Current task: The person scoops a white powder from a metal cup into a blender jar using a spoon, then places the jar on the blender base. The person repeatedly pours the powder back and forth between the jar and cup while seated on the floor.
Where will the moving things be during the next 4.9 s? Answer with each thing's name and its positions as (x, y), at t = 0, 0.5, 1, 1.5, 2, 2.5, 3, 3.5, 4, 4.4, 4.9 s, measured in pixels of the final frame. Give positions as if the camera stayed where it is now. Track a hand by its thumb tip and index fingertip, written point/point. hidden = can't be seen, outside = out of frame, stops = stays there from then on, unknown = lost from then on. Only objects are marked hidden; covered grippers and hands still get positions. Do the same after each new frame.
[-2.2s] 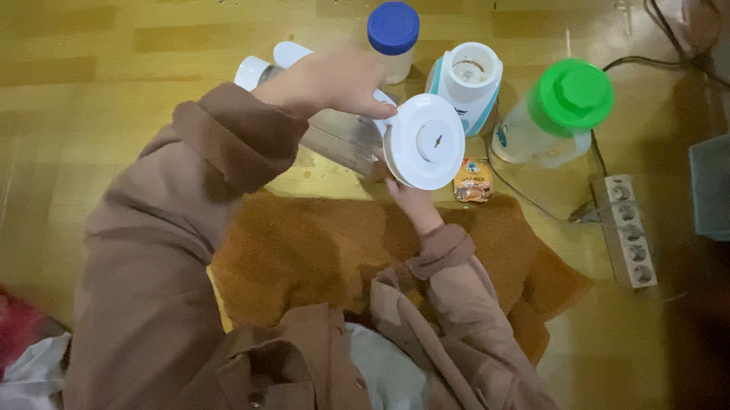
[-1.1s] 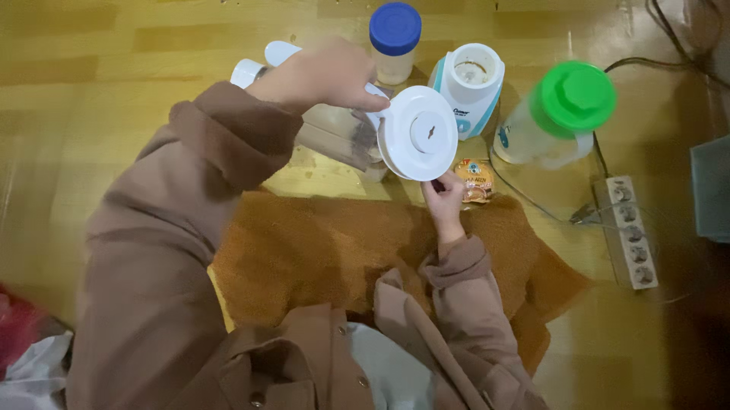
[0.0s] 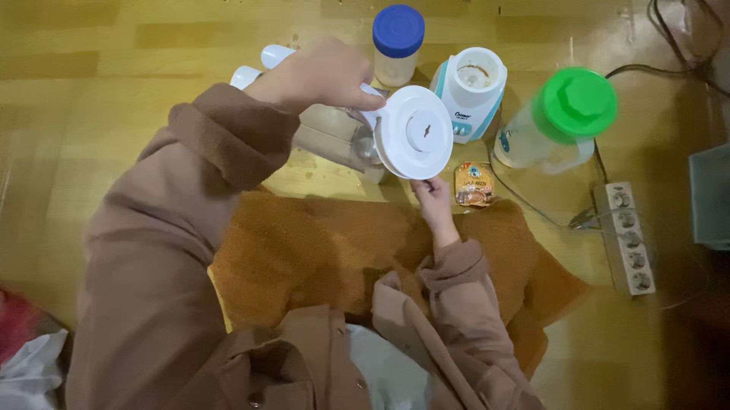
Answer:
clear blender jar with white lid and handle: (354, 130) (349, 128) (348, 128) (348, 128) (349, 127) (349, 126) (348, 129) (346, 129) (346, 128) (326, 120) (305, 99)
metal spoon: (429, 181) (432, 177) (434, 173) (429, 175) (432, 175) (427, 174) (414, 175) (416, 175) (420, 170) (412, 160) (406, 161)
left hand: (377, 103)/(342, 94) (371, 103)/(338, 93) (370, 100)/(336, 91) (370, 100)/(338, 90) (371, 99)/(340, 89) (373, 100)/(342, 89) (371, 99)/(338, 91) (371, 99)/(339, 89) (367, 96)/(335, 89) (310, 78)/(298, 90) (250, 64)/(259, 76)
right hand: (414, 178)/(412, 179) (420, 176)/(416, 173) (431, 174)/(426, 172) (420, 177)/(422, 169) (422, 173)/(424, 167) (418, 172)/(423, 167) (410, 178)/(412, 173) (414, 178)/(415, 169) (424, 175)/(424, 168) (432, 173)/(429, 174) (420, 177)/(425, 185)

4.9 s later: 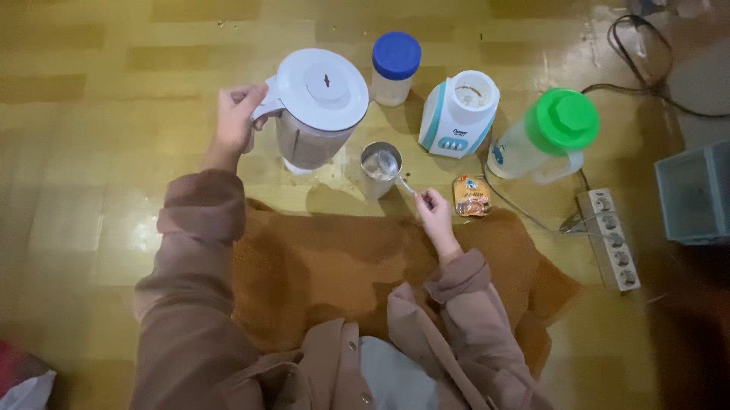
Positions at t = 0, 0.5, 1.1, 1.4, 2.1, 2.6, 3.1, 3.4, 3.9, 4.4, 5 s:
clear blender jar with white lid and handle: (314, 123) (448, 22) (503, 34) (499, 37) (497, 51) (494, 51) (493, 48) (495, 55) stops
metal spoon: (401, 181) (393, 183) (388, 193) (387, 192) (386, 192) (384, 191) (385, 190) (404, 187) (413, 183) (453, 191) (551, 53)
metal cup: (380, 167) (380, 167) (380, 167) (380, 167) (380, 167) (380, 167) (380, 167) (380, 167) (380, 167) (380, 174) (338, 159)
left hand: (263, 90)/(270, 102) outside outside/(457, 26) (455, 0)/(454, 26) (451, 13)/(451, 38) (450, 3)/(444, 24) (452, 1)/outside (419, 29)/(415, 23) (369, 195)/(357, 152) (393, 194)/(365, 156) (359, 182)/(318, 143)
right hand: (415, 196)/(420, 204) (410, 201)/(410, 204) (401, 204)/(402, 209) (401, 204)/(401, 208) (400, 202)/(403, 205) (400, 202)/(401, 205) (402, 200)/(404, 205) (415, 201)/(416, 202) (423, 205)/(425, 203) (455, 215)/(454, 217) (547, 86)/(545, 83)

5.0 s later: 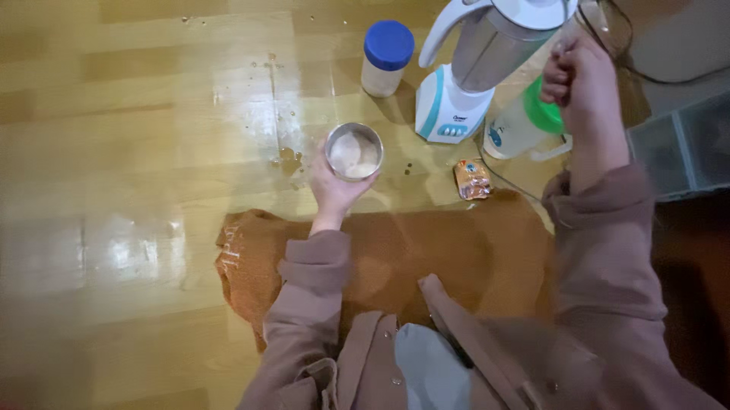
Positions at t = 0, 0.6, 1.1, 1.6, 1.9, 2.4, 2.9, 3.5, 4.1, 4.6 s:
metal spoon: (567, 25) (573, 91) (592, 109) (600, 116) (611, 54) (521, 17) (532, 9) hidden hidden hidden
metal cup: (354, 153) (382, 132) (400, 132) (400, 132) (400, 132) (400, 132) (400, 132) (400, 132) (394, 144) (400, 171)
orange sachet: (472, 179) (472, 179) (472, 179) (472, 179) (472, 179) (472, 179) (472, 179) (471, 166) (424, 154) (369, 140)
left hand: (376, 174)/(329, 138) (402, 150)/(359, 123) (396, 147)/(355, 115) outside/(454, 3) (438, 3)/(446, 9) (436, 14)/(445, 9) (440, 6)/(448, 5) (429, 82)/(403, 57) (413, 167)/(375, 117) (416, 197)/(378, 137)
right hand: (563, 57)/(561, 55) (570, 122)/(570, 121) (591, 139)/(589, 136) (601, 141)/(596, 141) (615, 83)/(607, 85) (535, 7)/(534, 3) outside (449, 190)/(468, 167) (424, 170)/(419, 151) (376, 178)/(383, 145)

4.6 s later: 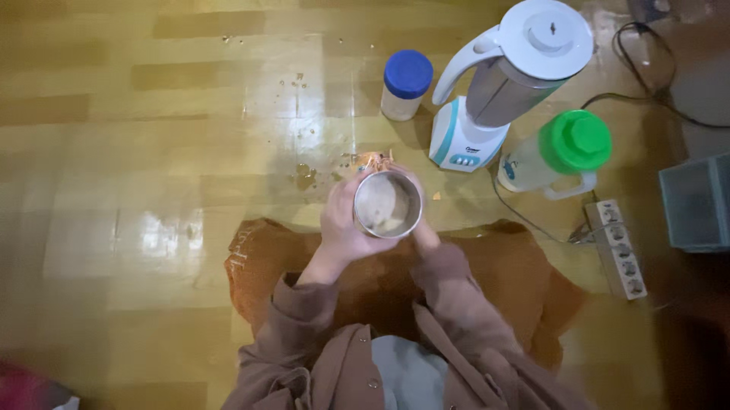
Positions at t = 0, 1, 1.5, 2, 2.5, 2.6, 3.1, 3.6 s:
metal cup: (387, 204) (468, 268) (466, 287) (407, 231) (413, 235) (430, 248) (439, 254) (463, 268)
orange sachet: (372, 163) (385, 173) stops
left hand: (401, 230)/(367, 171) (459, 293)/(453, 217) (448, 339)/(437, 222) (426, 274)/(386, 205) (420, 286)/(391, 209) (427, 291)/(405, 213) (438, 295)/(410, 208) (435, 305)/(417, 209)
right hand: (376, 199)/(387, 168) (461, 328)/(510, 236) (466, 354)/(493, 233) (429, 306)/(473, 205) (417, 310)/(456, 208) (420, 302)/(454, 209) (427, 313)/(462, 230) (455, 324)/(469, 228)

